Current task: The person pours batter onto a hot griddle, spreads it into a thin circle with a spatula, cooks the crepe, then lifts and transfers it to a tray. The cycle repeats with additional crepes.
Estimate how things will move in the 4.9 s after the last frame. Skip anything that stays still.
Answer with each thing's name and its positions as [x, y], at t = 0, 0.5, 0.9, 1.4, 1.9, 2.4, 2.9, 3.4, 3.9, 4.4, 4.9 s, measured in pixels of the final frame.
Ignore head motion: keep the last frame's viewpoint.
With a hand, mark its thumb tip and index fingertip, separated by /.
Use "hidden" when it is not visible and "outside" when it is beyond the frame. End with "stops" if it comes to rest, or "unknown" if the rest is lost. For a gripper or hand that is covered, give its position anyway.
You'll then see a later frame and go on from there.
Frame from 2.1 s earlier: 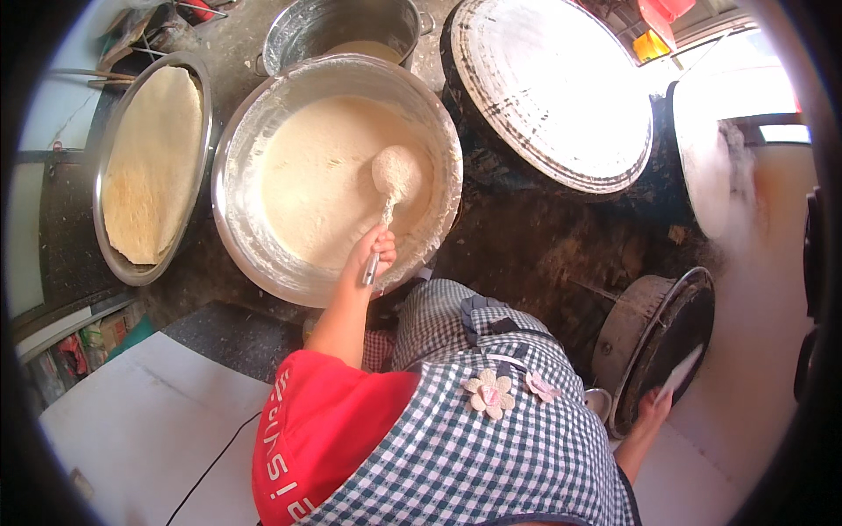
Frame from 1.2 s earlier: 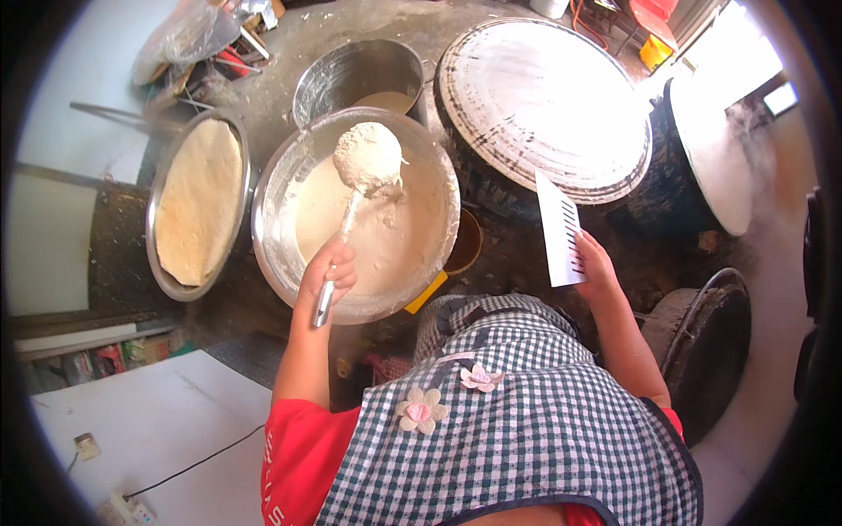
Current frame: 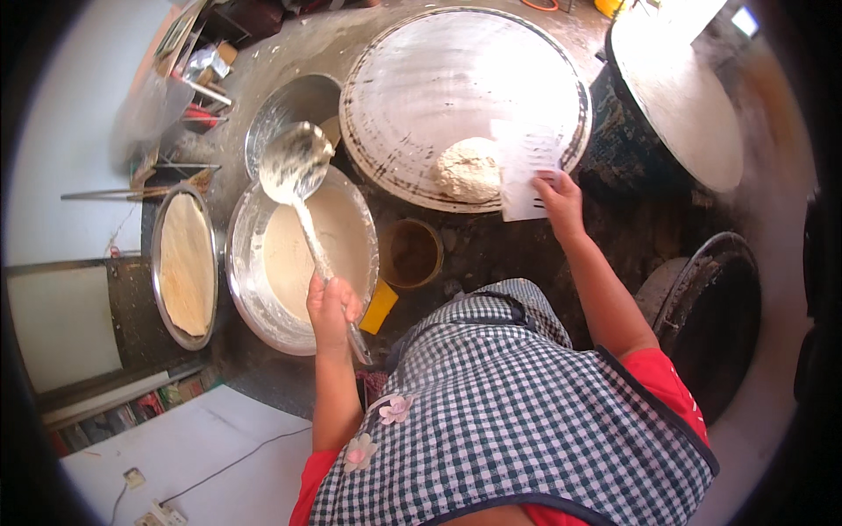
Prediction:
long-handled metal ladle: [307, 224] [339, 317] stops
white slotted plastic spatula: [525, 168] [473, 168] [472, 172] [535, 146] [537, 136] [544, 128] [561, 135] [583, 132] [578, 96] [515, 39] [573, 55]
left hand: [338, 281]/[337, 266] [345, 337]/[340, 328] [350, 339]/[342, 331] [406, 279]/[405, 271] [403, 280]/[404, 276] [394, 267]/[392, 263] [406, 274]/[403, 271] [413, 279]/[411, 278] [420, 285]/[416, 284] [413, 303]/[411, 300] [398, 274]/[397, 272]
right hand: [533, 180]/[533, 174] [490, 156]/[488, 153] [493, 168]/[493, 165] [546, 141]/[546, 137] [553, 126]/[553, 130] [563, 123]/[567, 126] [576, 127]/[578, 129] [596, 119]/[599, 119] [586, 81]/[591, 83] [531, 33]/[533, 33] [571, 42]/[577, 47]

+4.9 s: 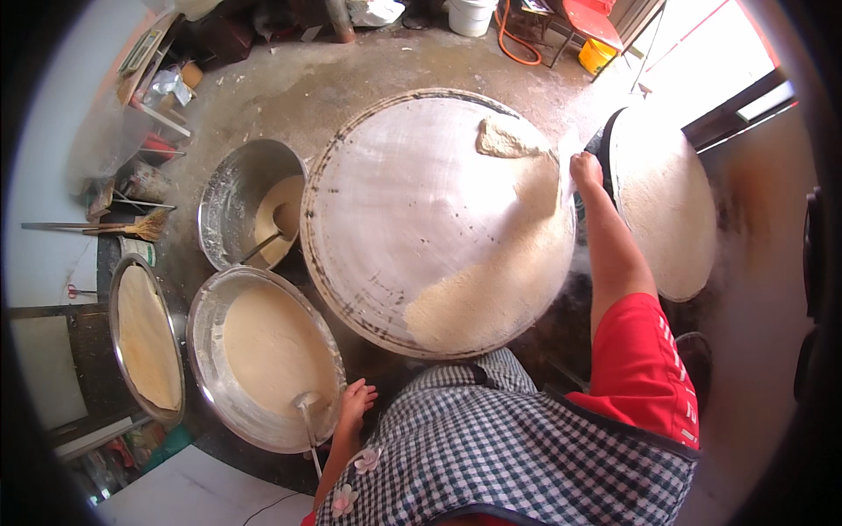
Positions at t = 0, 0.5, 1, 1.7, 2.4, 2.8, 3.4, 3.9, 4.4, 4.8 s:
white slotted plastic spatula: [566, 164] [559, 120] [486, 114] [454, 104] [449, 95] [367, 152] [350, 184] [340, 190] [333, 157] [364, 226]
left hand: [364, 388]/[361, 380] [306, 347]/[298, 343] [339, 345]/[323, 326] [345, 352]/[325, 327] [348, 353]/[327, 329] [347, 353]/[327, 329] [349, 350]/[330, 328] [346, 347]/[330, 327] [349, 345]/[332, 326] [349, 338]/[333, 321]
right hand: [568, 151]/[571, 153] [563, 132]/[565, 137] [500, 118]/[497, 120] [477, 110]/[478, 112] [463, 102]/[464, 102] [393, 142]/[394, 143] [380, 172]/[380, 174] [365, 173]/[365, 174] [354, 154]/[355, 155] [379, 214]/[374, 213]

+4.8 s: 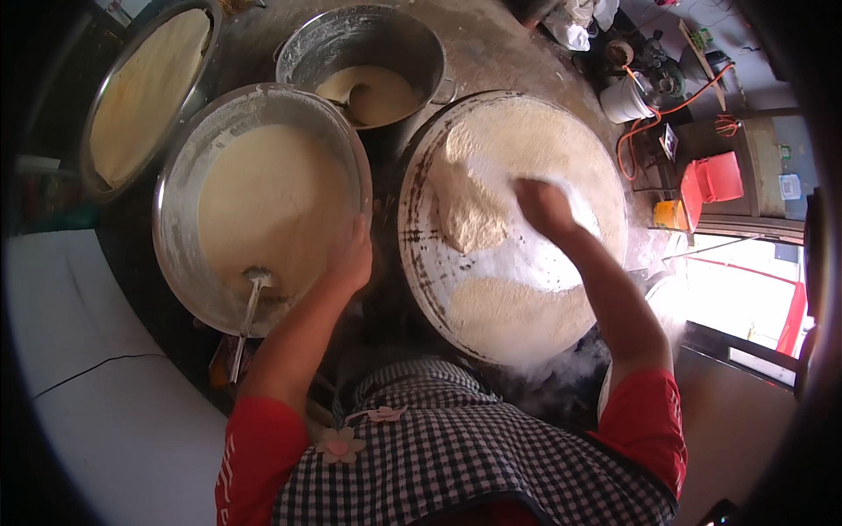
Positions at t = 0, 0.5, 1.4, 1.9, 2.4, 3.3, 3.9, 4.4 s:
white slotted plastic spatula: [495, 184] [459, 226] [416, 253] [533, 199] [534, 186] [547, 177] [627, 249] [617, 288]
left hand: [365, 255]/[362, 227] [368, 247]/[367, 230] [332, 346]/[314, 316] [329, 349]/[318, 321] [330, 355]/[321, 324] [331, 357]/[319, 324] [329, 356]/[317, 323] [323, 350]/[312, 319]
right hand: [520, 189]/[511, 183] [500, 226]/[495, 225] [435, 257]/[439, 252] [542, 206]/[540, 205] [552, 199]/[551, 200] [555, 180]/[550, 183] [632, 248]/[632, 247] [618, 292]/[609, 290]

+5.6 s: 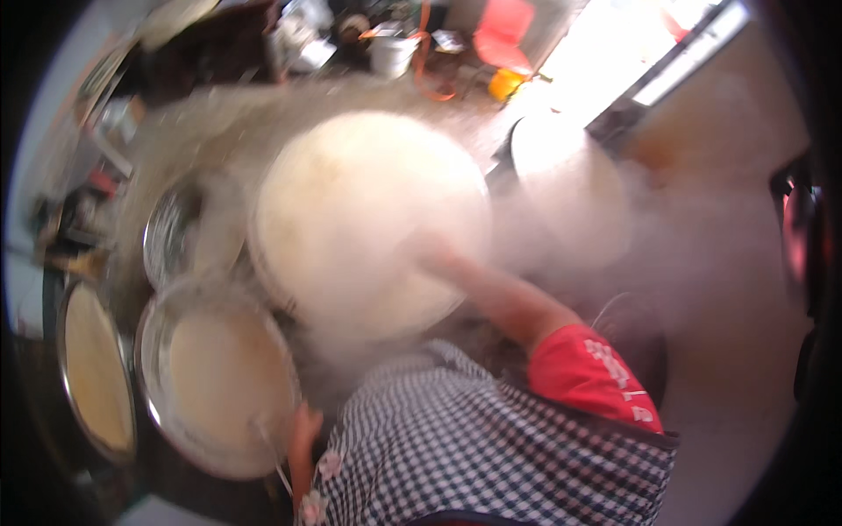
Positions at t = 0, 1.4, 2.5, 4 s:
white slotted plastic spatula: hidden [290, 278] [283, 343] [308, 306]
left hand: [321, 412]/[303, 398] [350, 442]/[336, 434] [314, 496]/[312, 492] [282, 477]/[289, 471]
right hand: [412, 244]/[404, 248] [313, 274]/[308, 276] [297, 345]/[300, 341] [330, 313]/[322, 311]

